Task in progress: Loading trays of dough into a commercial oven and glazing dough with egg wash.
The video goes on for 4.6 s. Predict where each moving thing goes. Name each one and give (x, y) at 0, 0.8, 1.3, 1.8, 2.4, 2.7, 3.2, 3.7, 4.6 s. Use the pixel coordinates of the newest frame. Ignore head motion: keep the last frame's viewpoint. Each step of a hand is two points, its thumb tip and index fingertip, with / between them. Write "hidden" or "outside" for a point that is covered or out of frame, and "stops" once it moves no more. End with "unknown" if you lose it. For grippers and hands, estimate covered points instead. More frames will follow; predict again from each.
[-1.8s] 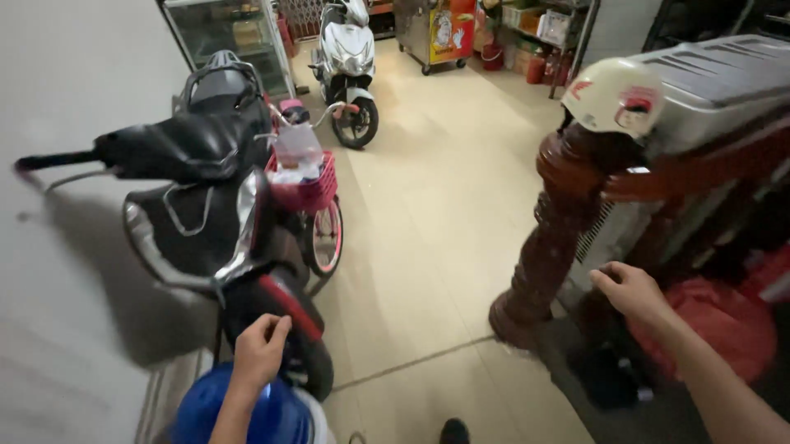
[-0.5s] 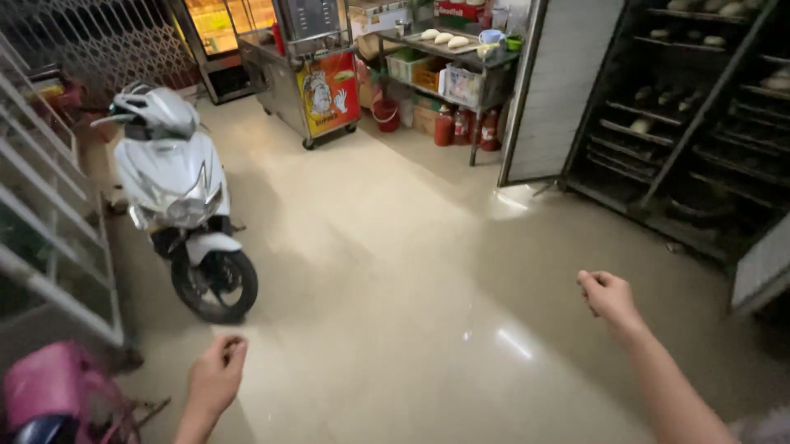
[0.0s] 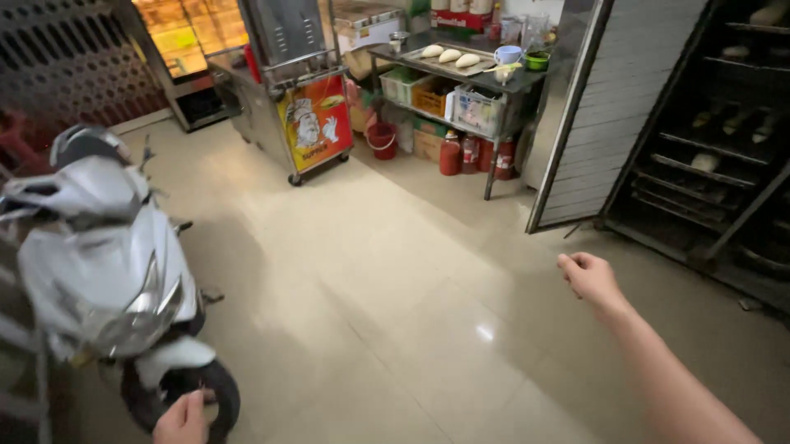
yellow pastry brush with green band: (504, 68) (504, 68) (504, 68) (504, 68) (504, 68) (512, 80) (516, 49) outside (424, 6)
cream cup of egg wash: (505, 75) (505, 75) (505, 75) (505, 75) (505, 75) (510, 74) (518, 72) (517, 33) (428, 16)
left hand: (200, 395)/(208, 398) (303, 157)/(302, 158) (355, 97)/(356, 99) (431, 57)/(432, 58) (497, 68)/(505, 68) (508, 84)/(510, 86) (515, 54)/(521, 52) outside (425, 9)/(423, 16)
right hand: (566, 260)/(562, 273) (501, 105)/(499, 115) (505, 80)/(503, 89) (522, 81)/(521, 88) (514, 92)/(519, 102) (514, 94)/(510, 104) (525, 90)/(521, 99) (530, 51)/(524, 60) (434, 32)/(433, 36)

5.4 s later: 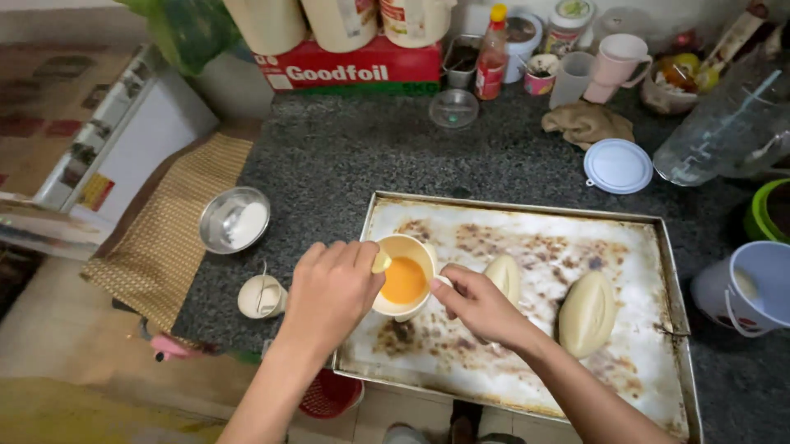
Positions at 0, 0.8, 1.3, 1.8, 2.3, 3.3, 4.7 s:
yellow pastry brush with green band: (380, 261) (437, 234) (423, 302) (432, 287) (460, 246) (449, 290) (418, 264)
cream cup of egg wash: (400, 275) (510, 252) (545, 298) (540, 299) (541, 301) (539, 305) (426, 280)
left hand: (380, 266)/(371, 261) (435, 234)/(434, 236) (419, 303)/(418, 302) (423, 289)/(426, 292) (451, 247)/(448, 246) (440, 282)/(443, 282) (419, 253)/(409, 253)
right hand: (435, 287)/(441, 305) (541, 291)/(530, 305) (570, 340)/(554, 356) (564, 336)/(547, 353) (566, 343)/(550, 357) (560, 341)/(545, 359) (452, 308)/(446, 333)

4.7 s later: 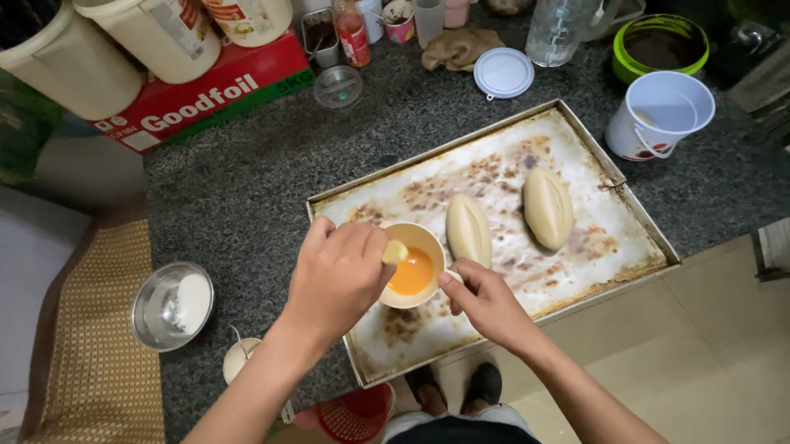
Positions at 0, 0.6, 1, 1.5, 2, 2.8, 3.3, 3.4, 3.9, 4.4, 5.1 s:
yellow pastry brush with green band: (394, 253) (327, 222) (366, 347) (366, 312) (386, 258) (398, 331) (403, 322) (391, 295) (395, 297) (506, 186) (552, 205)
cream cup of egg wash: (409, 264) (455, 228) (470, 219) (472, 221) (476, 220) (508, 219) (518, 216) (517, 215) (516, 221) (517, 236) (532, 223)
left hand: (388, 242)/(378, 248) (334, 227)/(338, 218) (373, 331)/(375, 332) (364, 305)/(372, 310) (375, 258)/(383, 261) (396, 322)/(392, 322) (402, 318)/(402, 308) (397, 301)/(395, 295) (410, 290)/(415, 285) (529, 197)/(501, 221) (555, 193)/(547, 188)
right hand: (442, 277)/(448, 302) (490, 245)/(485, 263) (504, 240)/(496, 261) (504, 238)/(501, 262) (507, 238)/(504, 262) (542, 242)/(535, 264) (553, 233)/(549, 256) (555, 233)/(551, 255) (557, 237)/(552, 261) (555, 248)/(560, 273) (571, 237)/(571, 260)

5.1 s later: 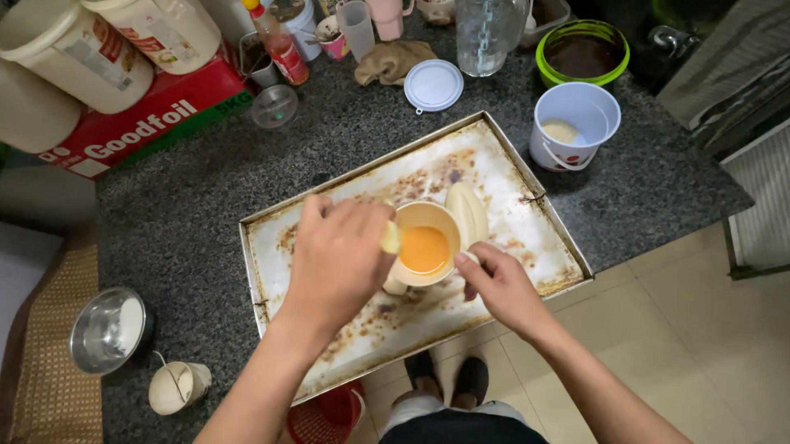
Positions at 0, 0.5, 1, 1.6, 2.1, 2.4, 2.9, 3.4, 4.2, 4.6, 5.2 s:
yellow pastry brush with green band: (390, 238) (421, 227) (419, 250) (381, 179) (412, 222) (397, 351) (392, 199) (387, 216) (341, 234) (329, 259) (350, 285)
cream cup of egg wash: (422, 244) (514, 221) (516, 228) (520, 232) (515, 226) (506, 233) (449, 245) (407, 260) (462, 227) (452, 220) (452, 216)
left hand: (392, 226)/(386, 221) (410, 219)/(412, 222) (406, 245)/(408, 245) (386, 199)/(384, 205) (399, 225)/(398, 229) (399, 344)/(398, 344) (412, 205)/(411, 214) (392, 224)/(377, 235) (348, 238)/(353, 233) (345, 258)/(352, 255) (364, 292)/(367, 279)
right hand: (458, 258)/(461, 281) (548, 244)/(544, 266) (548, 249)/(541, 271) (553, 255)/(546, 276) (548, 250)/(541, 272) (539, 259)/(528, 279) (482, 265)/(481, 289) (434, 275)/(437, 300) (494, 247)/(490, 267) (481, 236)/(476, 261) (480, 235)/(474, 258)

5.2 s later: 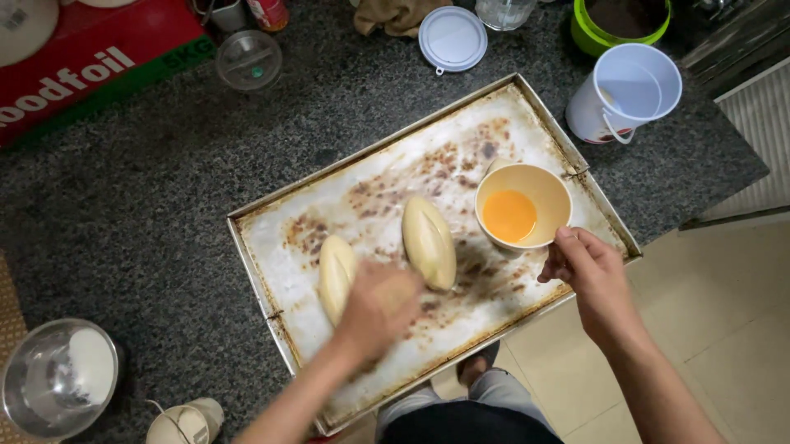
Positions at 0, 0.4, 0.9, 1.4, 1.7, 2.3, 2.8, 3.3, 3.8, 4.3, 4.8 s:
yellow pastry brush with green band: (402, 294) (441, 350) (427, 199) (457, 217) (474, 327) (446, 258) (460, 254) (622, 221) (657, 192) (621, 141) (537, 246)
cream cup of egg wash: (523, 206) (537, 202) (561, 198) (575, 196) (580, 200) (568, 206) (577, 208) (587, 222) (612, 229) (620, 209) (678, 197)
left hand: (421, 299)/(423, 284) (440, 322)/(445, 319) (430, 205)/(430, 199) (453, 228)/(453, 220) (474, 323)/(473, 324) (454, 257)/(449, 260) (466, 255)/(459, 259) (652, 220)/(644, 215) (677, 200)/(651, 213) (650, 148)/(624, 155) (534, 253)/(533, 254)
right hand: (563, 228)/(556, 254) (582, 225)/(568, 244) (604, 216)/(602, 245) (616, 215)/(613, 240) (621, 219)/(618, 245) (608, 219)/(606, 244) (617, 220)/(618, 245) (628, 232)/(632, 258) (649, 242)/(656, 271) (659, 225)/(657, 250) (717, 221)/(706, 245)

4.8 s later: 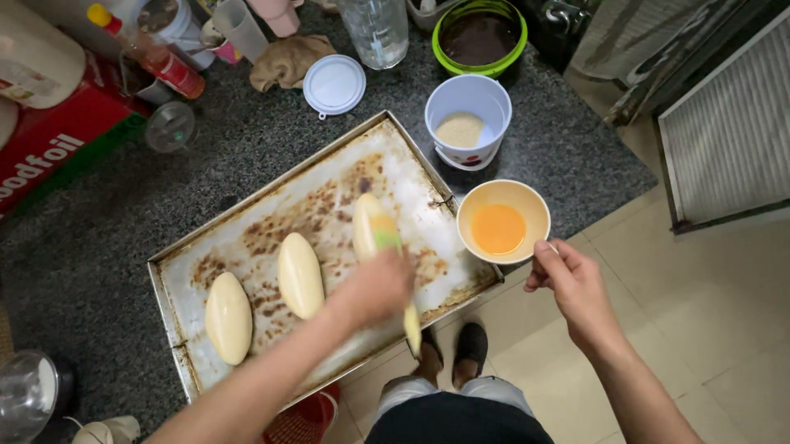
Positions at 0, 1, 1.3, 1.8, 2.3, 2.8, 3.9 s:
yellow pastry brush with green band: (397, 274) (370, 166) (399, 328) (395, 340) (404, 282) (357, 216) (253, 192)
cream cup of egg wash: (502, 222) (510, 235) (515, 230) (509, 231) (498, 237) (440, 244) (405, 224)
left hand: (393, 281)/(394, 281) (378, 182)/(372, 187) (393, 311)/(397, 307) (392, 327)/(396, 333) (398, 281)/(396, 280) (382, 224)/(391, 222) (271, 189)/(279, 195)
right hand: (539, 245)/(533, 269) (544, 257)/(540, 282) (552, 257)/(542, 281) (544, 254)/(539, 282) (531, 259)/(529, 286) (476, 260)/(477, 286) (440, 236)/(440, 258)

